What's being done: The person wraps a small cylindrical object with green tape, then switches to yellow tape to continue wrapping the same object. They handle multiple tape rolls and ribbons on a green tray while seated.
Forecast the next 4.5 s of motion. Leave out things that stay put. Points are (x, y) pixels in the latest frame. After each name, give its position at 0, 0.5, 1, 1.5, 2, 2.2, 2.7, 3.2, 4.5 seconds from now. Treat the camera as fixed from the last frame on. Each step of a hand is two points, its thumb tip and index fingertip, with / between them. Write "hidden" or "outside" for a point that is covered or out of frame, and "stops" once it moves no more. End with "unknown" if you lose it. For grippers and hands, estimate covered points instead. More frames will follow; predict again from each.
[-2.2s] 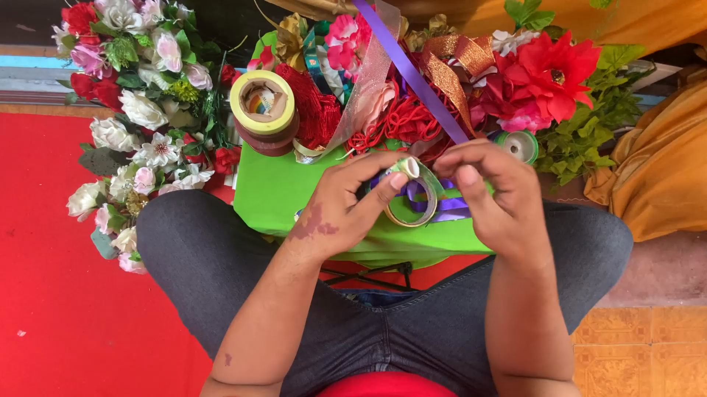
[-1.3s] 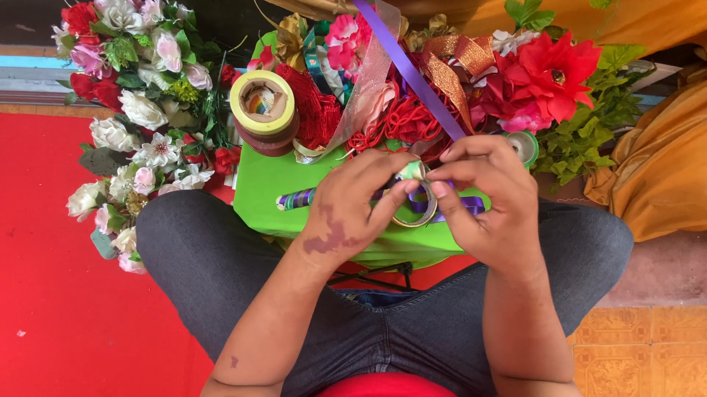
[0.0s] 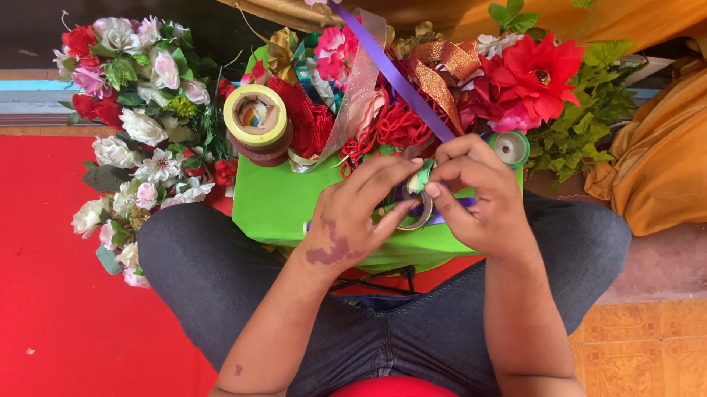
purple and green ribbon-wrapped tube: (368, 202) (366, 202) (373, 208) (361, 206) (348, 199) (349, 199) (352, 206) (349, 206) (348, 192)
left hand: (416, 201)/(423, 162) (421, 192)/(425, 167) (413, 205)/(414, 191) (414, 205)/(411, 180) (406, 206)/(407, 182) (406, 207)/(407, 186) (416, 222)/(411, 176) (420, 225)/(414, 172) (384, 184)/(378, 163)
right hand: (427, 179)/(429, 184) (428, 179)/(431, 184) (414, 192)/(420, 197) (412, 191)/(420, 199) (420, 185)/(417, 194) (416, 196)/(408, 174) (415, 183)/(419, 177) (411, 184)/(417, 179) (404, 187)/(410, 187)

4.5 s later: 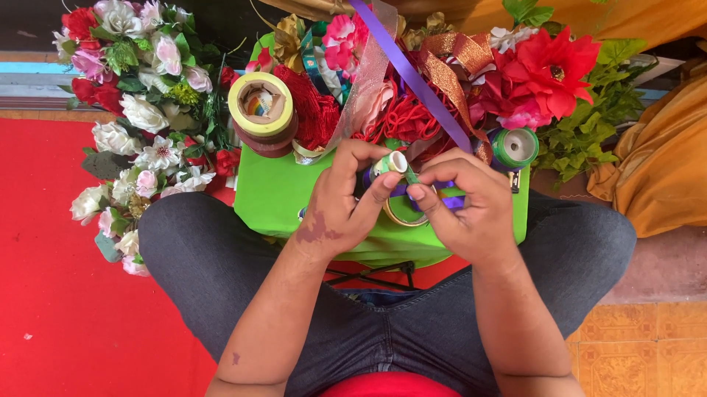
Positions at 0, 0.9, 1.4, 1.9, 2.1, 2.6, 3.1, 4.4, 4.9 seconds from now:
purple and green ribbon-wrapped tube: (355, 185) (350, 198) (355, 200) (355, 200) (347, 201) (338, 199) (341, 192) (374, 210) (375, 211)
left hand: (392, 178)/(386, 156) (396, 182)/(395, 168) (397, 185)/(398, 176) (388, 174)/(399, 176) (401, 190)/(395, 168) (401, 190)/(399, 166) (405, 191)/(397, 145) (373, 170)/(391, 145) (407, 189)/(409, 166)
right hand: (412, 181)/(419, 182) (407, 183)/(407, 191) (407, 186)/(421, 165) (405, 183)/(423, 164) (407, 182)/(425, 165) (409, 180)/(424, 162) (413, 179)/(433, 161) (435, 173)/(460, 159) (421, 187)/(443, 169)

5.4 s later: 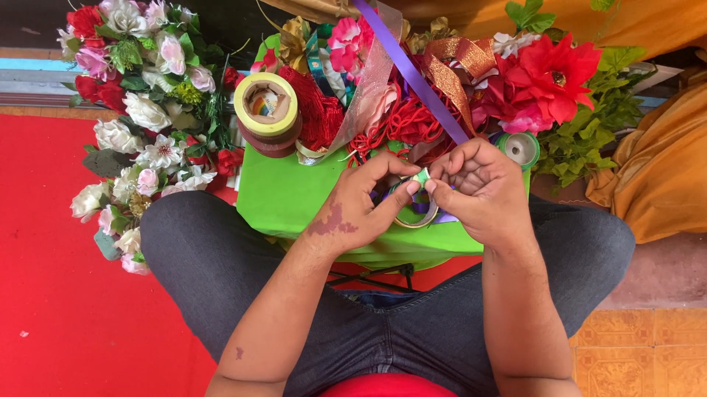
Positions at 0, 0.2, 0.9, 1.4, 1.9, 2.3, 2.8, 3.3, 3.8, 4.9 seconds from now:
purple and green ribbon-wrapped tube: (378, 210) (375, 207) (367, 204) (358, 197) (340, 194) (339, 192) (337, 191) (356, 160) (353, 152) (337, 185)
left hand: (414, 185)/(418, 173) (418, 187)/(418, 156) (420, 188)/(421, 161) (415, 191)/(416, 170) (408, 192)/(405, 177) (406, 190)/(406, 173) (405, 194)/(407, 177) (422, 212)/(417, 168) (418, 184)/(420, 144) (403, 191)/(406, 170)
right hand: (427, 185)/(450, 171) (425, 185)/(449, 172) (423, 177)/(447, 171) (418, 182)/(443, 170) (406, 180)/(425, 168) (413, 191)/(410, 180) (412, 190)/(409, 187) (434, 163)/(435, 164) (436, 161)/(437, 166) (402, 186)/(409, 191)

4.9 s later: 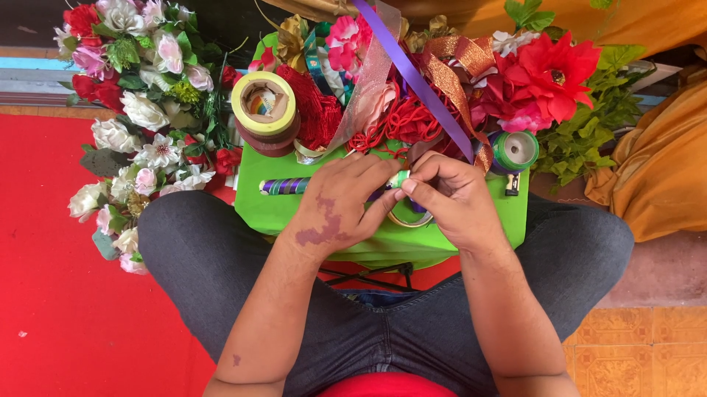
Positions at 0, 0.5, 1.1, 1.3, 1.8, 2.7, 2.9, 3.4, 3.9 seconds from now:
purple and green ribbon-wrapped tube: (336, 184) (334, 181) (349, 175) (357, 178) (350, 179) (310, 181) (309, 181) (313, 180) (317, 179)
thin yellow tape roll: (410, 203) (410, 203) (399, 176) (415, 151) (403, 146) (353, 128) (351, 127) (358, 131) (363, 131)
loose purple ribbon strip: (421, 205) (421, 205) (421, 205) (421, 205) (423, 224) (663, 101) outside (463, 85) (463, 93)
left hand: (401, 191)/(405, 169) (388, 181)/(391, 157) (362, 166)/(379, 168) (369, 168)/(391, 166) (361, 173)/(384, 168) (290, 159)/(329, 150) (289, 158)/(325, 134) (299, 155)/(335, 157) (304, 153)/(340, 156)
right hand: (401, 185)/(408, 190) (420, 205)/(420, 203) (420, 202)/(414, 194) (420, 184)/(425, 177) (422, 196)/(425, 191) (603, 91)/(619, 102) (607, 16)/(656, 15) (459, 107)/(477, 97) (456, 121)/(459, 115)

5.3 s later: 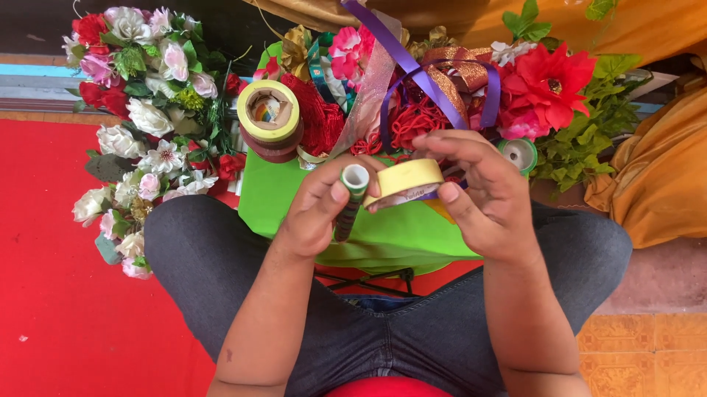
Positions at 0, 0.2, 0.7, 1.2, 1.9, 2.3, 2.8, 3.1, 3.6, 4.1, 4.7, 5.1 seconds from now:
purple and green ribbon-wrapped tube: (349, 205) (351, 210) (352, 217) (342, 221) (343, 218) (350, 214) (351, 217) (356, 217) (346, 212) (312, 200) (338, 207) (348, 206)
thin yellow tape roll: (404, 184) (408, 190) (401, 213) (391, 228) (388, 231) (390, 221) (393, 214) (400, 216) (394, 212) (382, 200) stops
small piece of yellow tape: hidden hidden hidden hidden hidden hidden hidden hidden hidden hidden (418, 178) (424, 163)
left hand: (342, 187)/(377, 196) (353, 197)/(383, 204) (370, 201)/(385, 217) (356, 194)/(376, 221) (365, 189)/(379, 217) (374, 189)/(386, 216) (381, 197)/(393, 217) (386, 199)/(394, 219) (366, 194)/(381, 211) (300, 172)/(337, 190) (346, 175)/(397, 161) (351, 164)/(385, 186)
right hand: (442, 184)/(431, 145) (438, 184)/(426, 165) (421, 210)/(418, 212) (419, 224)/(410, 204) (414, 230)/(410, 219) (417, 221)/(418, 217) (421, 218)/(419, 214) (421, 214)/(421, 210) (441, 197)/(445, 203) (411, 222)/(414, 227) (424, 179)/(423, 178) (419, 172)/(422, 157)

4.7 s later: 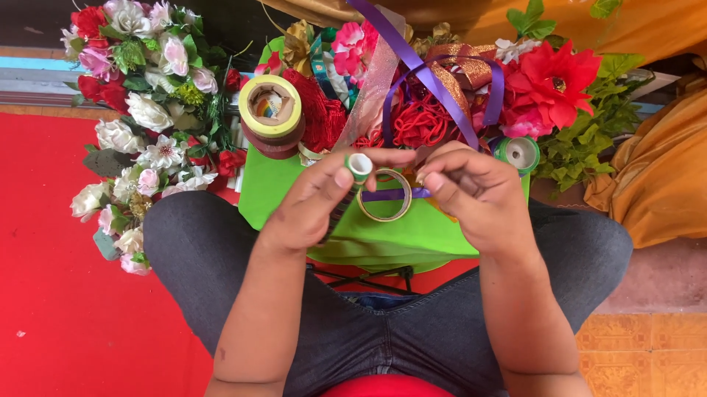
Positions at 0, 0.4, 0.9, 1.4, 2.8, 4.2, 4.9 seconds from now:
small piece of yellow tape: (421, 176) (427, 161) (426, 163) (425, 176) hidden hidden hidden
left hand: (350, 172)/(401, 158) (355, 162)/(388, 183) (357, 166)/(389, 188) (364, 171)/(389, 189) (409, 194)/(405, 177) (411, 196)/(405, 179) (412, 190)/(406, 171)
right hand: (427, 178)/(426, 176) (423, 170)/(425, 155) (422, 169)/(432, 158) (420, 181)/(424, 166) (416, 183)/(418, 183) (418, 189)/(421, 182) (441, 171)/(435, 156)

